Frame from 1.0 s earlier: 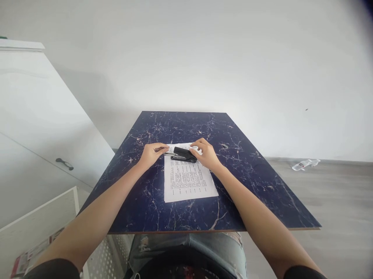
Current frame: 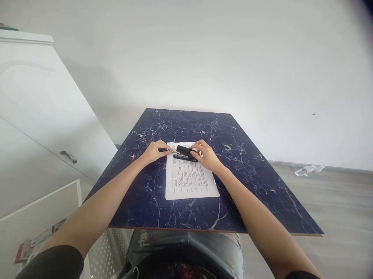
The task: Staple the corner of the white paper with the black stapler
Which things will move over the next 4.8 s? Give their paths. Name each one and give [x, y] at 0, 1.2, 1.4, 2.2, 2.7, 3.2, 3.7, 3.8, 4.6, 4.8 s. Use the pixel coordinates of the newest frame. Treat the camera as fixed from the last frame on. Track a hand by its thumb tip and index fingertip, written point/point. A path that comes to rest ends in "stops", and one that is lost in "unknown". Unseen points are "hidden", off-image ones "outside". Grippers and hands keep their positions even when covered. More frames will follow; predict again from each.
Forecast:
black stapler: [186, 153] [187, 153] [188, 153] [186, 153] [187, 153] [226, 164] [244, 167] [247, 167] stops
white printed paper sheets: [190, 170] [190, 170] [190, 170] [190, 170] [190, 170] [226, 182] [245, 184] stops
left hand: [172, 153]/[173, 150] [171, 153]/[171, 149] [176, 153]/[176, 149] [178, 154]/[176, 147] [165, 141]/[166, 140] [161, 145]/[158, 139] stops
right hand: [192, 152]/[190, 150] [192, 159]/[189, 150] [191, 159]/[190, 149] [191, 160]/[190, 152] [188, 160]/[187, 152] [227, 173]/[226, 166] [247, 156]/[245, 156] [231, 150]/[230, 160] unknown

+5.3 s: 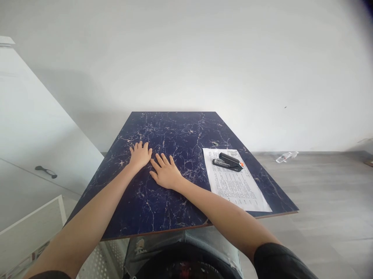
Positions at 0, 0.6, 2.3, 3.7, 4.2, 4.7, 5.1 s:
black stapler: [228, 162] [228, 162] [228, 162] [228, 162] [132, 156] [163, 157] [198, 147]
white printed paper sheets: [232, 177] [232, 177] [232, 177] [232, 177] [232, 177] [164, 183] [171, 183]

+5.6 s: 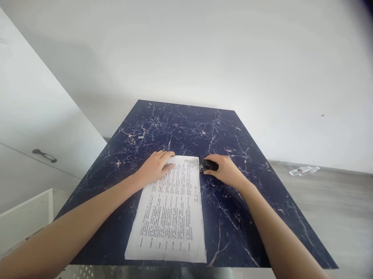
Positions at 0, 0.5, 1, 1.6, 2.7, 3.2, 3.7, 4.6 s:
black stapler: [210, 165] [213, 167] [208, 166] [203, 164] [204, 168] [199, 165] [197, 165] [193, 167]
white printed paper sheets: [172, 202] [174, 208] [174, 209] [175, 210] stops
left hand: [173, 164]/[176, 157] [180, 181]/[190, 174] [184, 187]/[197, 176] [186, 191]/[198, 177] stops
right hand: [206, 171]/[203, 164] [208, 171]/[203, 163] [208, 168]/[201, 164] [206, 167]/[197, 163] [213, 153]/[205, 153] [202, 153]/[198, 159] [200, 156]/[199, 163] [196, 158]/[198, 163]

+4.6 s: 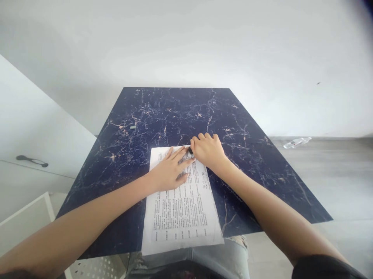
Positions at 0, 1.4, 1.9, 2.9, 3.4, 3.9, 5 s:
black stapler: [192, 150] [216, 141] [221, 138] [212, 126] [188, 142] [184, 146] [185, 145]
white printed paper sheets: [180, 196] [181, 197] [182, 183] [184, 159] stops
left hand: [187, 175]/[196, 161] [188, 175]/[194, 162] [195, 190]/[195, 165] [186, 172]/[193, 162] [184, 173]/[194, 172] [185, 168]/[192, 168] [170, 150]/[175, 142]
right hand: [194, 140]/[197, 145] [213, 141]/[219, 144] [224, 143]/[224, 138] [213, 133]/[215, 130] [192, 146]/[193, 142] [194, 138]/[194, 136] [220, 178]/[232, 169]

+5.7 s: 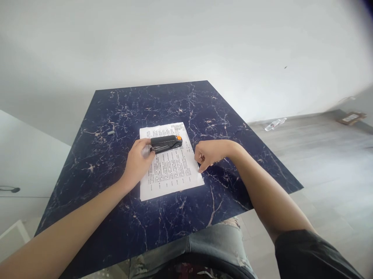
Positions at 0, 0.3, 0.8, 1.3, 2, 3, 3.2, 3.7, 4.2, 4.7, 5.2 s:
left hand: [152, 151]/[156, 143] [152, 151]/[155, 142] [153, 152]/[154, 142] [153, 152]/[155, 142] [153, 153]/[154, 142] [153, 153]/[154, 143] [152, 153]/[154, 143] [141, 146]/[146, 140] [141, 149]/[146, 139] [133, 143]/[141, 139] [128, 140]/[138, 136]
right hand: [201, 174]/[210, 163] [201, 176]/[208, 166] [200, 175]/[209, 166] [204, 173]/[210, 165] [201, 174]/[210, 164] [191, 151]/[204, 146] [189, 145]/[202, 143] [171, 140]/[167, 134] [174, 138]/[168, 137] [172, 139]/[167, 137] [175, 141]/[167, 136]

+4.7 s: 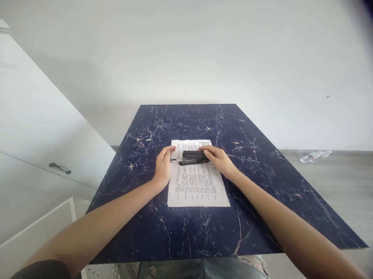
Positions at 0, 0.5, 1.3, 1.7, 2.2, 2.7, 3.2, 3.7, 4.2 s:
black stapler: [194, 157] [200, 151] [208, 146] [191, 160] stops
small strip of staples: hidden hidden [169, 150] [190, 147] [211, 144] [228, 142] [234, 142] [236, 142] [239, 142]
left hand: [170, 151]/[176, 149] [169, 148]/[176, 146] [171, 153]/[174, 147] [192, 175]/[197, 171] [197, 175]/[197, 182] [171, 154]/[174, 161] [152, 145]/[156, 142] [162, 142]/[163, 139] [170, 150]/[169, 150]
right hand: [203, 153]/[198, 150] [208, 155]/[202, 150] [211, 151]/[212, 147] [196, 165]/[196, 160] [200, 181]/[192, 177] [229, 143]/[228, 142] [235, 143]/[234, 139] [221, 149]/[215, 149] [213, 153]/[209, 155]

